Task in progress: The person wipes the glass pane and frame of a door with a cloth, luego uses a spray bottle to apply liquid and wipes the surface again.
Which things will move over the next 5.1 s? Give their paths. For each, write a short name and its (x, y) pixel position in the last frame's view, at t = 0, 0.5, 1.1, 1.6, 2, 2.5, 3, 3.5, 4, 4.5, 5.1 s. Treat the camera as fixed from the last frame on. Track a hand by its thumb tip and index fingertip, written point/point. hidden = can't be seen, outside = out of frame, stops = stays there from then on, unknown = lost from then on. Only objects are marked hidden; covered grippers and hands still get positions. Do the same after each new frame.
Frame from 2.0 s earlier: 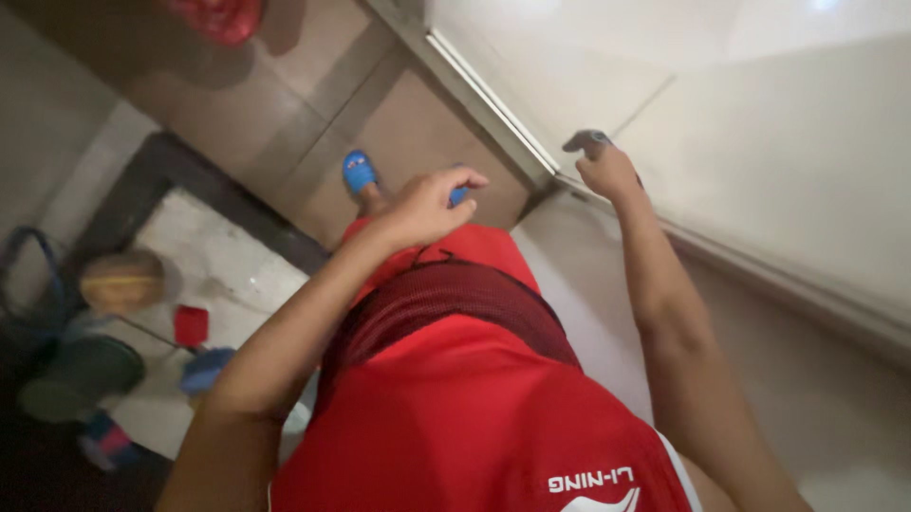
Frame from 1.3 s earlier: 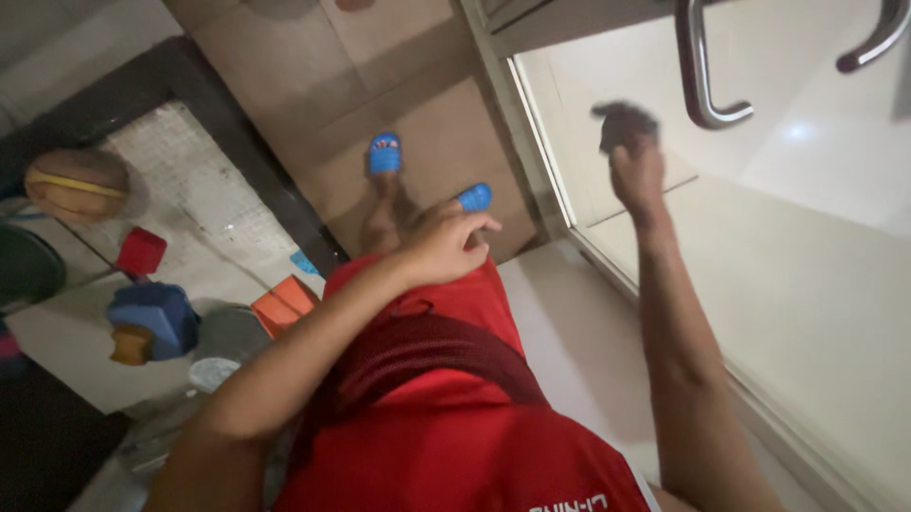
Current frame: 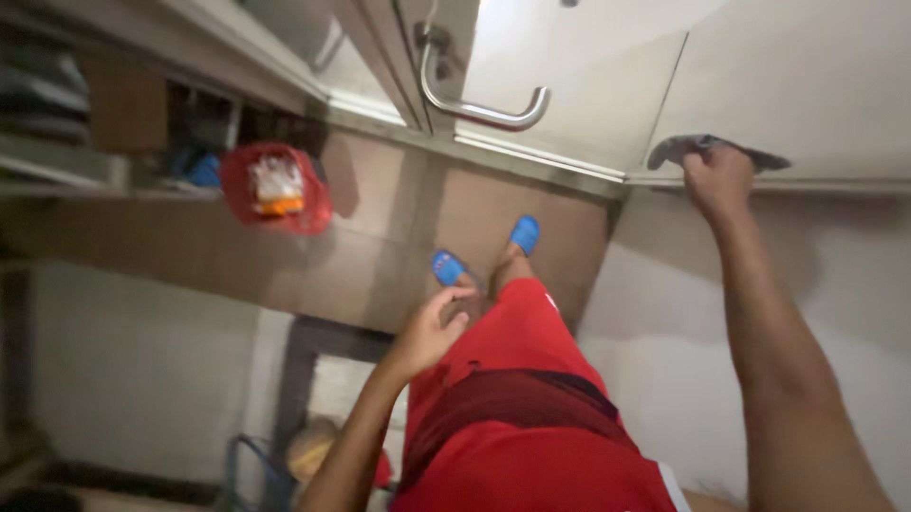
gray cloth: (716, 151) (588, 126) (626, 137) (609, 137) (670, 158) (658, 150) (695, 162) (683, 159) (627, 141) (566, 120) (581, 111)
left hand: (467, 310)/(472, 286) (499, 258)/(513, 231) (554, 238)/(568, 229) (472, 222)/(489, 219) (466, 201)/(480, 203) (495, 212)/(505, 215) (512, 225)/(523, 226) (465, 217)/(477, 213) (432, 189)/(440, 185) (401, 182)/(409, 182) (395, 180)/(406, 181)
right hand: (679, 155)/(665, 146) (570, 131)/(575, 139) (656, 143)/(656, 140) (608, 140)/(638, 151) (664, 159)/(680, 163) (638, 150)/(660, 158) (682, 163)/(692, 166) (677, 147)/(684, 156) (617, 127)/(632, 140) (557, 110)/(585, 124) (546, 90)/(584, 107)

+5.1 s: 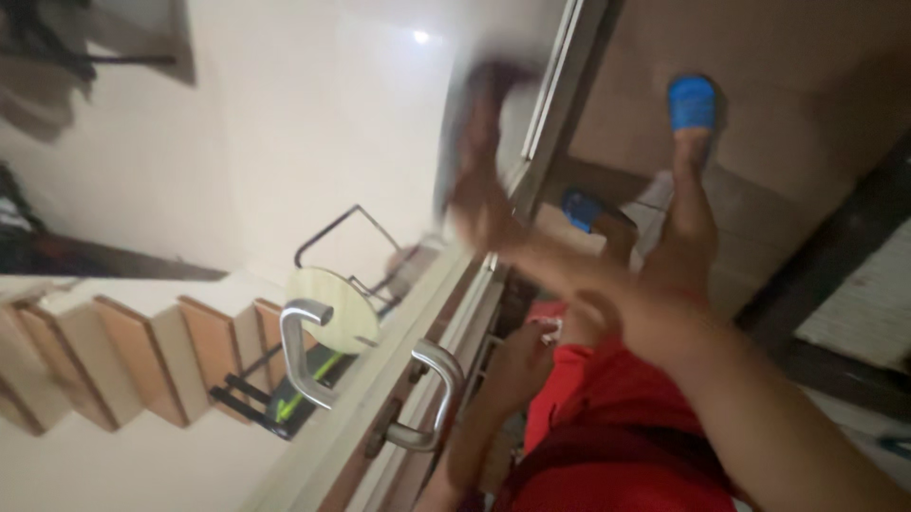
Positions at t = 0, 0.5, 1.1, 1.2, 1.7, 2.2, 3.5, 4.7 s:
gray cloth: (480, 121) (467, 233) (507, 143) (543, 27) (560, 3) outside outside hidden
left hand: (548, 348)/(554, 327) (557, 348)/(558, 330) (579, 311)/(576, 300) (582, 301)/(580, 293) (612, 284)/(611, 269) (600, 183)/(590, 155) (593, 313)/(585, 301) (654, 340)/(629, 323)
right hand: (452, 183)/(474, 114) (447, 249)/(481, 192) (502, 129)/(523, 90) (533, 43)/(555, 5) (554, 20)/outside outside outside (353, 121)/(244, 174)

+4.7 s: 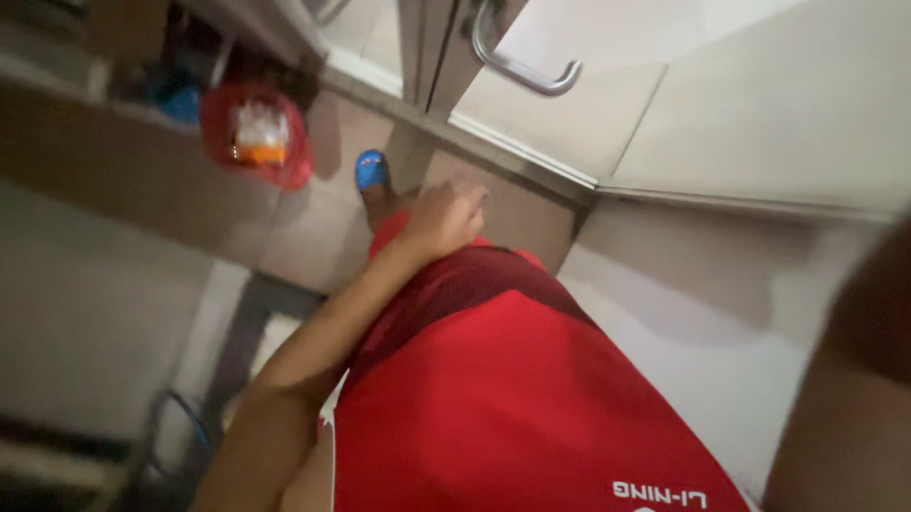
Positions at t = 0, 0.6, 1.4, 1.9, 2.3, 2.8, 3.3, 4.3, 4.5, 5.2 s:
gray cloth: hidden (708, 31) (521, 73) (512, 90) (553, 93) (535, 131) (537, 128) (499, 119) (532, 125) (592, 132)
left hand: (477, 211)/(482, 196) (426, 270)/(424, 261) (529, 260)/(528, 254) (528, 240)/(515, 220) (517, 241)/(498, 218) (509, 236)/(494, 215) (504, 244)/(490, 224) (473, 162)/(469, 144) (481, 158)/(478, 137) (520, 181)/(525, 167)
right hand: (705, 63)/outside (677, 65)/(679, 8) (534, 112)/(505, 90) (525, 127)/(500, 110) (559, 131)/(535, 112) (533, 141)/(511, 132) (541, 143)/(516, 132) (500, 134)/(495, 121) (521, 135)/(518, 124) (551, 133)/(561, 123)

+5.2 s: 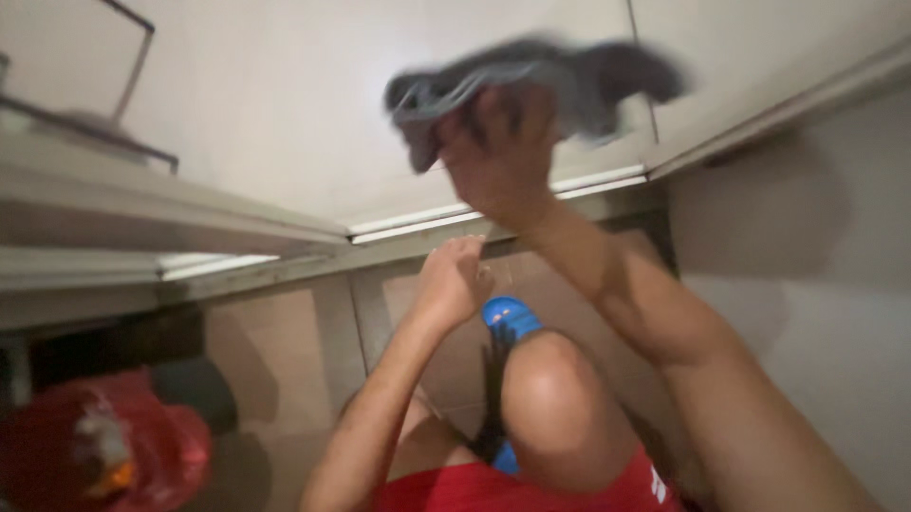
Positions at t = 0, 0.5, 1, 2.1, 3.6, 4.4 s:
gray cloth: (534, 88) (744, 94) (672, 141) (608, 162) hidden hidden
left hand: (483, 270)/(478, 239) (525, 263)/(523, 223) (519, 273)/(520, 238) (469, 307)/(461, 280) (308, 348)/(316, 248) unknown
right hand: (458, 153)/(457, 122) (609, 139)/(650, 108) (596, 152)/(643, 128) (596, 153)/(603, 148) unknown

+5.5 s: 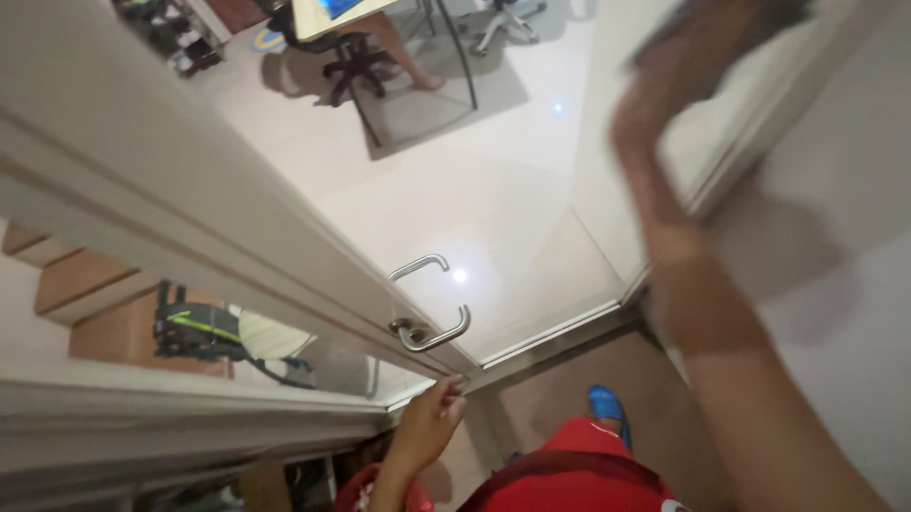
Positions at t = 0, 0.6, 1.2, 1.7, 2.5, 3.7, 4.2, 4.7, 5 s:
gray cloth: (719, 36) outside (728, 65) (560, 204) (485, 251) (626, 217) (480, 214) (486, 227) (488, 234)
left hand: (463, 401)/(461, 377) (574, 333)/(570, 320) (616, 319)/(604, 300) (554, 326)/(535, 308) (514, 289)/(513, 245) (622, 237)/(653, 216) (522, 202)/(496, 190) (501, 176)/(468, 159) (512, 244)/(506, 222)
right hand: (565, 46)/outside (672, 52)/outside (672, 140)/(698, 92) (527, 236)/(518, 229) (540, 327)/(533, 293) (759, 331)/(767, 305) (728, 308)/(724, 284) (619, 286)/(602, 263) (603, 311)/(589, 293)

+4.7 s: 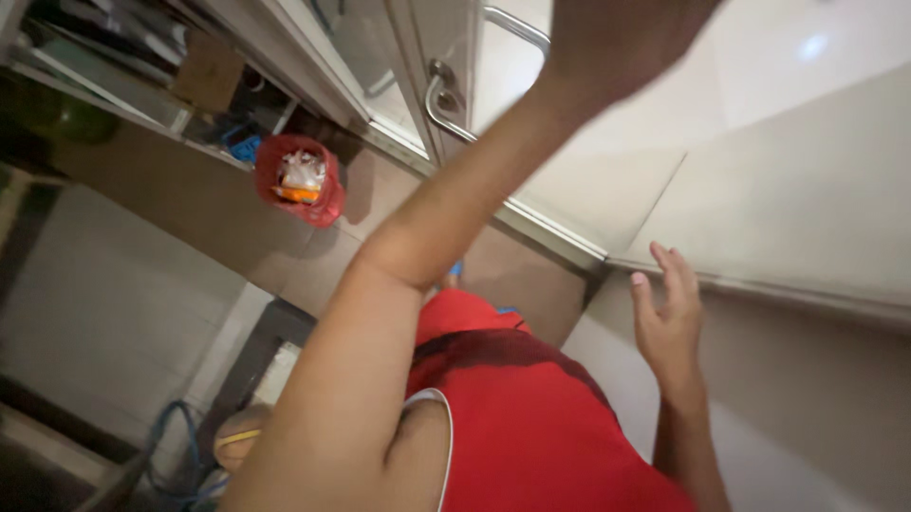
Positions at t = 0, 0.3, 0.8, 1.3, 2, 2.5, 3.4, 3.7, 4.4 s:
gray cloth: (625, 89) (616, 98) (609, 146) (392, 269) (221, 368) (205, 349) (131, 205) (147, 159) (110, 141)
blue spray bottle: hidden hidden hidden hidden outside outside outside outside (68, 56)
left hand: (718, 55)/outside (618, 136)/(646, 110) (608, 183)/(621, 169) (396, 293)/(381, 286) (203, 381)/(212, 362) (185, 366)/(191, 353) (111, 219)/(120, 197) (114, 153)/(135, 138) (83, 132)/(117, 116)
right hand: (637, 279)/(654, 248) (597, 275)/(608, 250) (580, 252)/(582, 230) (503, 248)/(495, 228) (255, 287)/(243, 282) (108, 106)/(102, 89) outside outside outside/(90, 3)

